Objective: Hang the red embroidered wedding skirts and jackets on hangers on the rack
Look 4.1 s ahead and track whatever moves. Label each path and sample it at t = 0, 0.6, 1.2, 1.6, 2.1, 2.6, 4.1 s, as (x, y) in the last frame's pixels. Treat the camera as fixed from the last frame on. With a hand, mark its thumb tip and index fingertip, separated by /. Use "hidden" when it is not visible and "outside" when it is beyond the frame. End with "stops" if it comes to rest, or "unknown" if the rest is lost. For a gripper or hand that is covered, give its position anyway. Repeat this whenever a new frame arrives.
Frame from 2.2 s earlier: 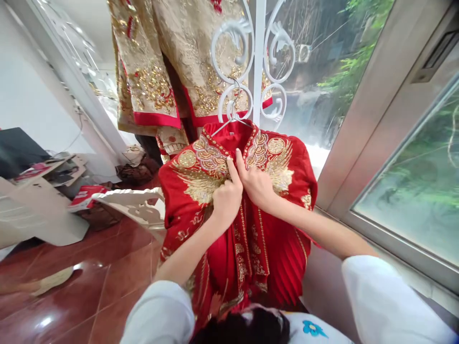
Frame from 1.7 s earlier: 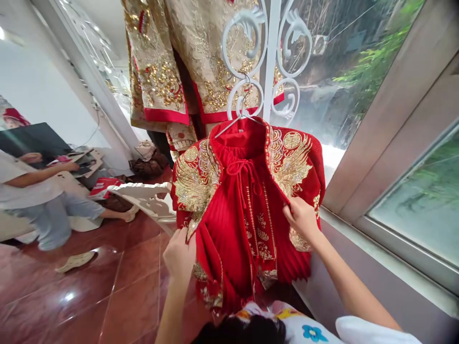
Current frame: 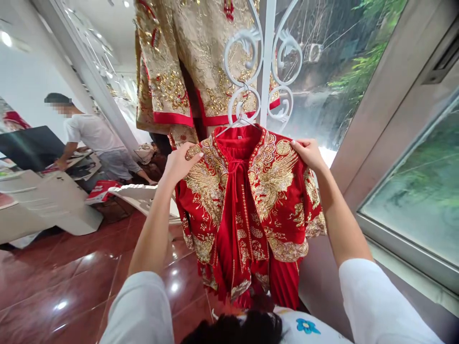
red jacket with gold phoenix embroidery: (251, 191) (246, 189) (240, 200) (249, 191) (249, 198) (252, 193) (245, 179)
left hand: (199, 152)/(195, 149) (223, 211)/(202, 203) (238, 228)/(236, 235) (231, 185)/(225, 188) (248, 182)/(244, 189) (248, 190)/(244, 196) unknown
right hand: (289, 139)/(290, 151) (262, 201)/(278, 189) (264, 211)/(271, 218) (262, 181)/(266, 183) (260, 178)/(277, 186) (253, 187)/(265, 197) (283, 252)/(293, 249)

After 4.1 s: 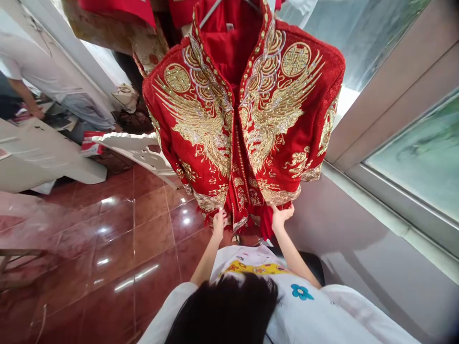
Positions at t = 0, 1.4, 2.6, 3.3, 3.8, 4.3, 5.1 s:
right hand: (273, 199)/(283, 197) (250, 211)/(256, 204) (245, 208)/(249, 207) (240, 223)/(244, 231) (240, 210)/(241, 214) (234, 196)/(232, 202) (235, 179)/(235, 182)

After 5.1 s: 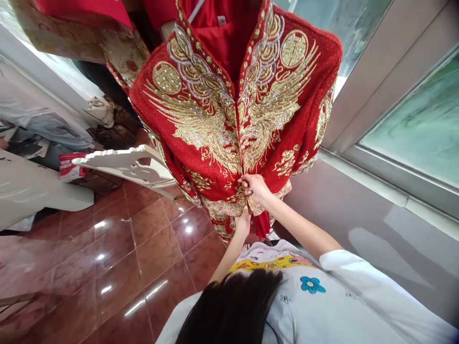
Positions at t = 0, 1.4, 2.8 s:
left hand: (249, 206)/(244, 203) (148, 81)/(141, 89) (233, 75)/(216, 102)
right hand: (240, 181)/(242, 183) (326, 21)/(317, 55) (234, 90)/(241, 109)

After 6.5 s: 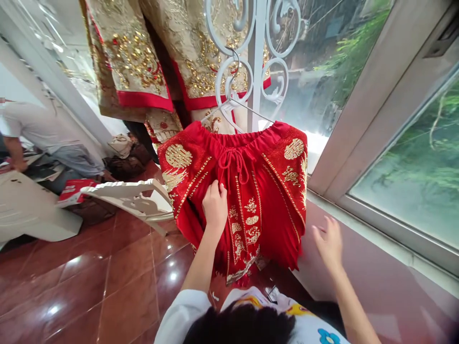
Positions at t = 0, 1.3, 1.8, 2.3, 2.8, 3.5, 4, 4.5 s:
red pleated skirt with gold embroidery: (240, 201) (241, 213) (240, 202) (241, 210) (239, 209) (240, 208) (223, 206) (245, 230)
left hand: (219, 185)/(219, 180) (244, 188)/(246, 174) (232, 245)/(228, 238) (240, 186)/(236, 188) (240, 196)/(236, 199) (217, 164)/(200, 151) (150, 144)/(150, 135) (184, 180)/(186, 184)
right hand: (306, 221)/(307, 209) (256, 170)/(250, 168) (260, 239)/(271, 236) (243, 191)/(239, 190) (242, 199)/(241, 207) (272, 162)/(288, 146) (302, 137)/(295, 134) (303, 177)/(298, 180)

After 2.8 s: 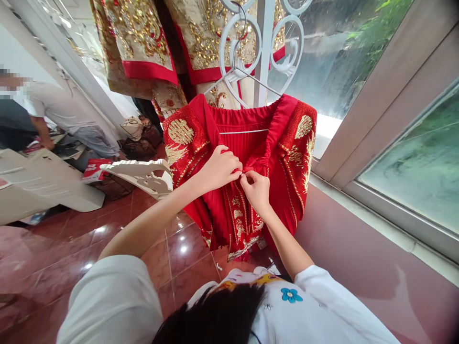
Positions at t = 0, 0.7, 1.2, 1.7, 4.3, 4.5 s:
red pleated skirt with gold embroidery: (240, 186) (239, 182) (225, 178) (246, 203) (322, 264) (322, 264)
left hand: (241, 172)/(237, 176) (220, 140)/(203, 126) (156, 117)/(156, 109) (189, 157)/(191, 162) (253, 204)/(252, 205) (253, 205)/(253, 206)
right hand: (243, 176)/(242, 184) (275, 139)/(294, 122) (311, 114)/(304, 111) (308, 159)/(303, 162) unknown

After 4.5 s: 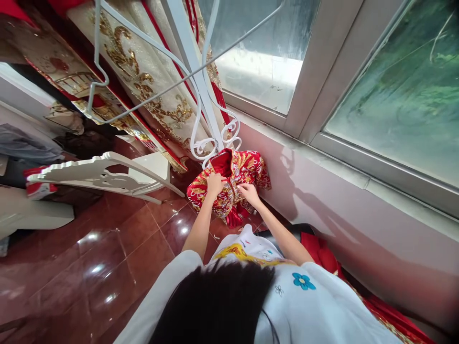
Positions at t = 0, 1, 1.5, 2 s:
left hand: (225, 181)/(227, 181) (217, 187)/(218, 191) (203, 187)/(202, 192) (204, 186)/(202, 193)
right hand: (239, 184)/(238, 187) (237, 199)/(237, 202) (239, 204)/(238, 204) unknown

